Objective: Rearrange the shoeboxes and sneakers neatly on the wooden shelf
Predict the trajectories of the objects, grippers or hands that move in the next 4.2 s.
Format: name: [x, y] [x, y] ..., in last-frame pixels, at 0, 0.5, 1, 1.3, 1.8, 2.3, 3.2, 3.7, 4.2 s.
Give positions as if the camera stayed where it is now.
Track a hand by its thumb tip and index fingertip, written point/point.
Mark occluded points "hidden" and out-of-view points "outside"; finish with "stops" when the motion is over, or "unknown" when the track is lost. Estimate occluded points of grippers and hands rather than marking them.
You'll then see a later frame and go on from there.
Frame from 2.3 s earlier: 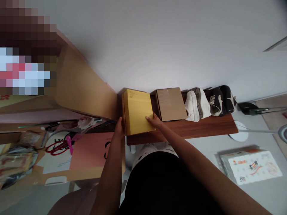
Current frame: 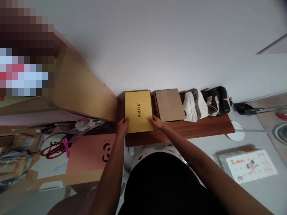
left hand: [129, 118]/[128, 117] [129, 118]/[129, 117] [128, 116]/[124, 115] [152, 110]/[149, 107] [153, 111]/[154, 112] [160, 110]/[158, 110] [168, 115]/[160, 111] unknown
right hand: [148, 118]/[147, 115] [148, 117]/[148, 115] [158, 118]/[158, 114] [184, 109]/[183, 107] [179, 106]/[178, 105] [182, 108]/[181, 111] [176, 116]/[169, 114] [182, 114]/[183, 106] [190, 114]/[186, 109]

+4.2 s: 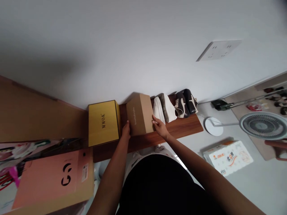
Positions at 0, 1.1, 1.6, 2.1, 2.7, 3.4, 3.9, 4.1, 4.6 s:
brown shoebox: [140, 115] [136, 115] stops
left hand: [129, 120]/[131, 121] [124, 121]/[123, 120] [122, 122]/[123, 120] [129, 120]/[124, 116] [160, 126]/[158, 123] [163, 124]/[163, 122] [162, 121]/[162, 121] [161, 120]/[163, 120] [160, 121]/[160, 121]
right hand: [153, 121]/[152, 115] [147, 116]/[146, 117] [145, 116]/[146, 117] [150, 118]/[151, 117] [169, 120]/[171, 116] [169, 120]/[170, 116] [167, 120]/[166, 118] [165, 120]/[165, 118] [163, 119]/[163, 118]

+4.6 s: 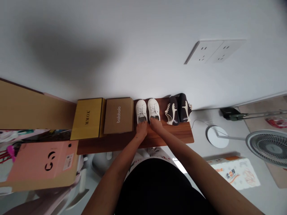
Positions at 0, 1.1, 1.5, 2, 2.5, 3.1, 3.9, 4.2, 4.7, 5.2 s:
yellow shoebox: [88, 118] [88, 118] [88, 118] [88, 118] [88, 118] [88, 118] [83, 121] [88, 122] [91, 121] [91, 121]
left hand: [146, 126]/[146, 125] [173, 124]/[172, 123] unknown
right hand: [150, 123]/[150, 122] [182, 118]/[185, 120] [180, 121]/[182, 121] [178, 121]/[179, 121] [180, 120]/[178, 120] [161, 127]/[161, 124] [122, 132]/[128, 130] [113, 139]/[115, 135] [119, 135]/[118, 134] [150, 130]/[149, 127]

